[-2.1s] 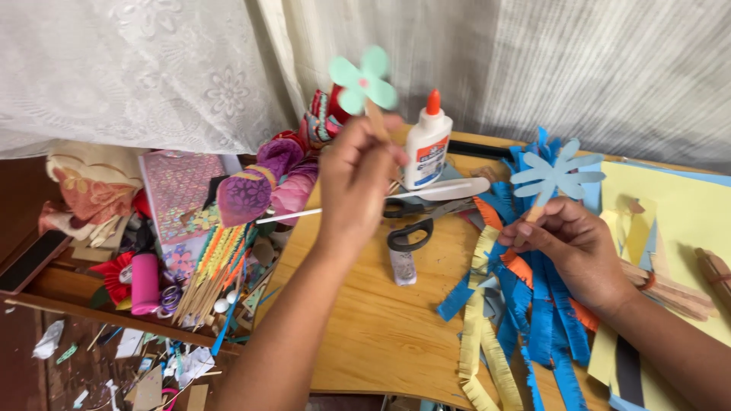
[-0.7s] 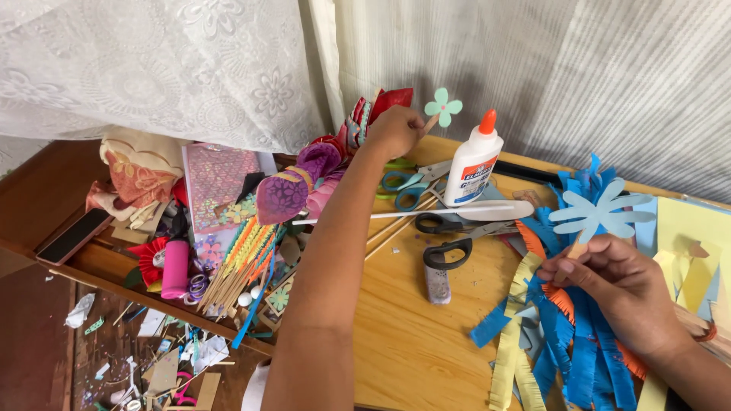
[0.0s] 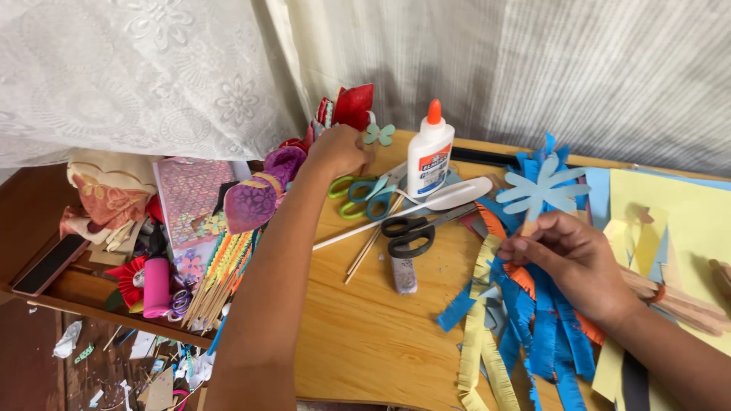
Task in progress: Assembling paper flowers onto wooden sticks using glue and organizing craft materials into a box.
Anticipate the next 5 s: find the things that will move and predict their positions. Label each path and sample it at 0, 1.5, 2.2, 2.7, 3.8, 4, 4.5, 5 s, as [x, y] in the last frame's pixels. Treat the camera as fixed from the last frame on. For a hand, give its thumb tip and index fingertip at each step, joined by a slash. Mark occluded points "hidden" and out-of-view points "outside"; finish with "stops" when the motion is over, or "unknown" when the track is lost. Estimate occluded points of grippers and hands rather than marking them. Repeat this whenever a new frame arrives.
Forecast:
blue paper flower on a stick: [540, 192] [471, 215] [455, 204] [423, 243] [471, 227] [472, 226] [479, 223] [482, 223]
left hand: [372, 157]/[358, 159] [477, 217]/[465, 195] [453, 197]/[434, 194] [370, 271]/[368, 237] outside/[417, 410] outside [396, 392]/[406, 377] [351, 401]/[369, 373]
right hand: [521, 242]/[520, 244] [690, 157]/[692, 144] [504, 253]/[488, 274] [467, 290]/[449, 282] [510, 268]/[504, 267] [509, 269]/[503, 264] [514, 267]/[508, 264] [513, 269]/[508, 269]

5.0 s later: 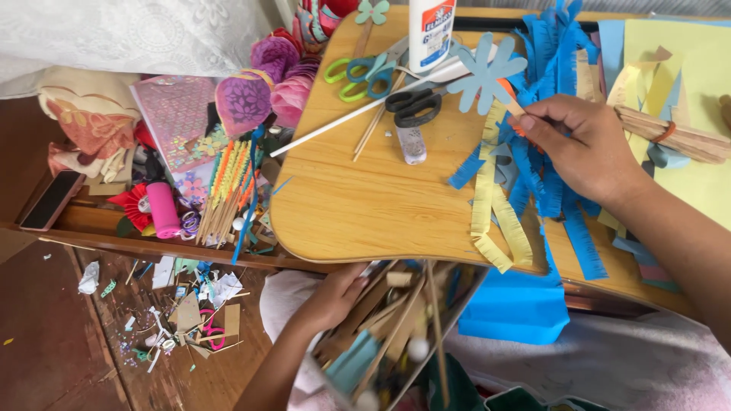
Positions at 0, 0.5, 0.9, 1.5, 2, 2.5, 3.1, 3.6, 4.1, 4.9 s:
blue paper flower on a stick: [488, 76] [485, 72] [379, 92] [424, 76] [486, 57] [504, 64] [494, 84] [505, 70] [506, 65] [501, 65]
white box of craft materials: [388, 335] [332, 342] [271, 281] [314, 243] [373, 193] [399, 172] stops
white glue bottle with orange cap: [432, 33] [432, 33] [432, 33] [432, 33] [432, 33] [432, 33] [432, 33] [432, 33] outside outside
left hand: [365, 278]/[379, 255] [233, 388]/[247, 355] [203, 261]/[226, 251] [267, 184]/[295, 177] [347, 135]/[330, 146] [427, 113]/[423, 124] [452, 179]/[449, 192] [416, 14]/outside [448, 18]/[433, 1] outside
right hand: [519, 121]/[513, 125] [522, 113]/[511, 123] [431, 119]/[420, 129] [468, 105]/[457, 126] [519, 104]/[506, 117] [525, 112]/[508, 123] [526, 121]/[505, 133] [543, 110]/[525, 130] [543, 104]/[527, 129] [537, 104]/[521, 120]

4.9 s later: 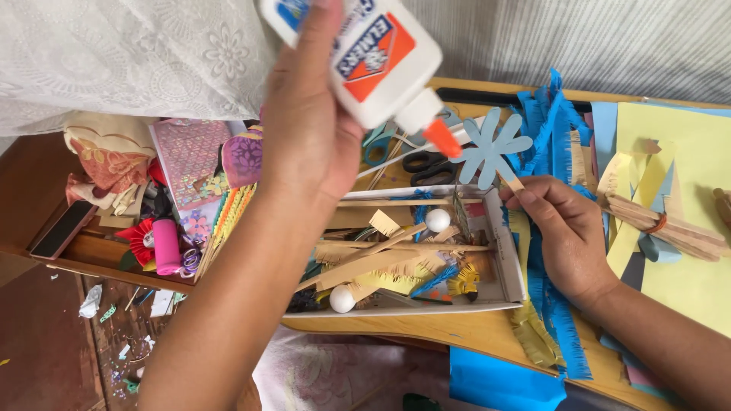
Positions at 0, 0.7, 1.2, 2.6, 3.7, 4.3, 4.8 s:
blue paper flower on a stick: [492, 152] [484, 170] [483, 171] [494, 154] [475, 180] stops
white glue bottle with orange cap: [365, 55] [459, 70] [458, 75] [356, 34] [447, 72] [455, 77] [453, 75]
left hand: [329, 4]/[341, 17] [489, 96]/[461, 59] [489, 100]/[460, 67] [352, 16]/outside [485, 100]/[447, 60] [492, 107]/[458, 53] [488, 110]/[454, 68]
right hand: [527, 192]/[512, 205] [529, 203]/[522, 225] [528, 204]/[521, 225] [528, 196]/[518, 185] [520, 197]/[520, 177] stops

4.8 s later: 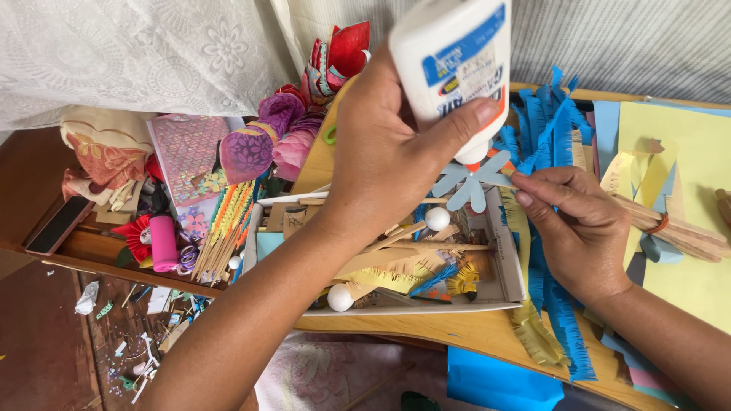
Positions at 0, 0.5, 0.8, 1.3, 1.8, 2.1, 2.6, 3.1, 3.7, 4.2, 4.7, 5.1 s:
blue paper flower on a stick: [475, 180] [543, 128] [555, 120] [578, 115] [571, 121] [558, 124] [558, 120] [555, 122] [550, 123] [553, 123] [558, 116] [517, 129]
white glue bottle with orange cap: [457, 69] [466, 12] [396, 11] [385, 45] [378, 45] [376, 63] stops
left hand: [492, 105]/[458, 62] outside [406, 59]/[402, 64] [394, 89]/[396, 93] [393, 90]/[401, 94] [467, 199]/[456, 194] [417, 148]/[405, 169] [403, 124]/[412, 124] [424, 132]/[426, 133] [449, 102]/[441, 104] outside/[417, 14] outside
right hand: [519, 199]/[522, 177] [573, 171]/[571, 166] [579, 170]/[571, 160] [579, 177]/[570, 172] [578, 179]/[575, 174] [571, 178]/[564, 174] [569, 175]/[560, 172] [569, 176]/[562, 174] [567, 176]/[558, 173] [568, 176]/[558, 174] [568, 174]/[564, 172] [553, 179]/[547, 152]

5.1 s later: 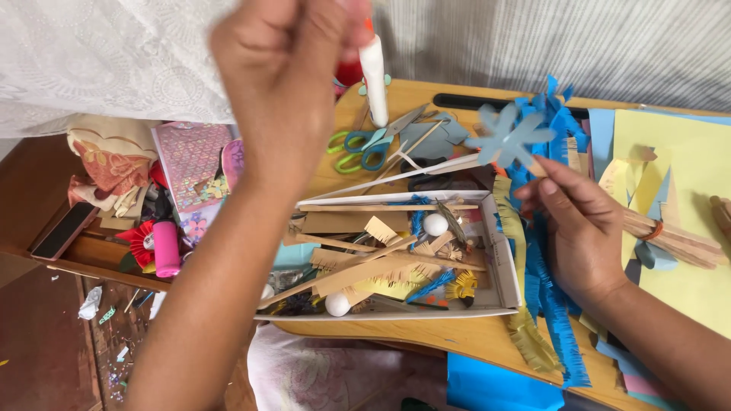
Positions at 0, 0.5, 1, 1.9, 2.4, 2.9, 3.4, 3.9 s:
blue paper flower on a stick: [509, 138] [471, 176] [470, 177] [472, 175] [458, 159] [457, 158] [454, 160] [466, 152]
thin wooden skewer: hidden [419, 77] [429, 81] [360, 112] [373, 217] [404, 260] [350, 224] [313, 138]
left hand: outside/[357, 9] [464, 135]/[460, 141] [464, 142]/[456, 152] [433, 176]/[436, 165] [429, 288]/[429, 289] [426, 296]/[426, 300] [422, 269]/[428, 276] [434, 133]/[435, 138]
right hand: [546, 186]/[539, 160] [516, 211]/[513, 186] [516, 210]/[512, 185] [528, 208]/[533, 203] [464, 315]/[464, 210] [467, 326]/[458, 212] [463, 324]/[456, 212] [481, 279]/[465, 209]

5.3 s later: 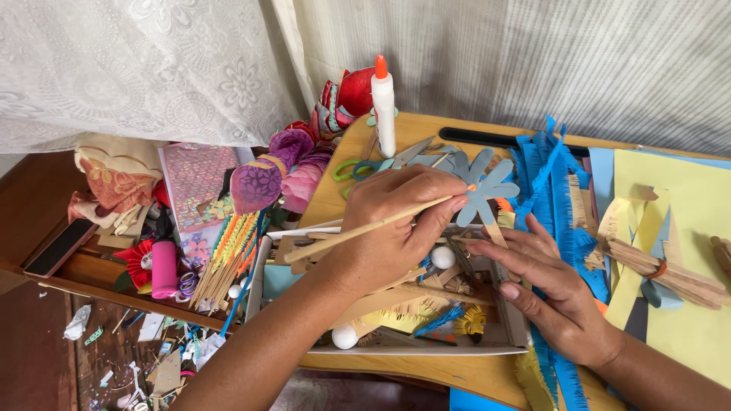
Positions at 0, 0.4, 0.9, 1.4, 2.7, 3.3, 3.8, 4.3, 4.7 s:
blue paper flower on a stick: [479, 191] [480, 190] [479, 192] [480, 193] [502, 180] [506, 193] [492, 200] [494, 207] [488, 208]
thin wooden skewer: [377, 224] [375, 222] [370, 221] [364, 218] [474, 283] [349, 111] [401, 68] [464, 118] [442, 125]
left hand: [460, 194]/[463, 192] [459, 197]/[463, 193] [459, 197]/[460, 194] [455, 195]/[459, 191] [439, 328]/[438, 338] [453, 177]/[462, 171] [476, 128]/[475, 133] [495, 193]/[493, 194] [492, 193]/[489, 191]
right hand: [505, 286]/[478, 246] [509, 285]/[478, 247] [507, 286]/[477, 247] [508, 282]/[476, 248] [521, 257]/[497, 237] [544, 233]/[534, 201] [541, 231]/[540, 205] stops

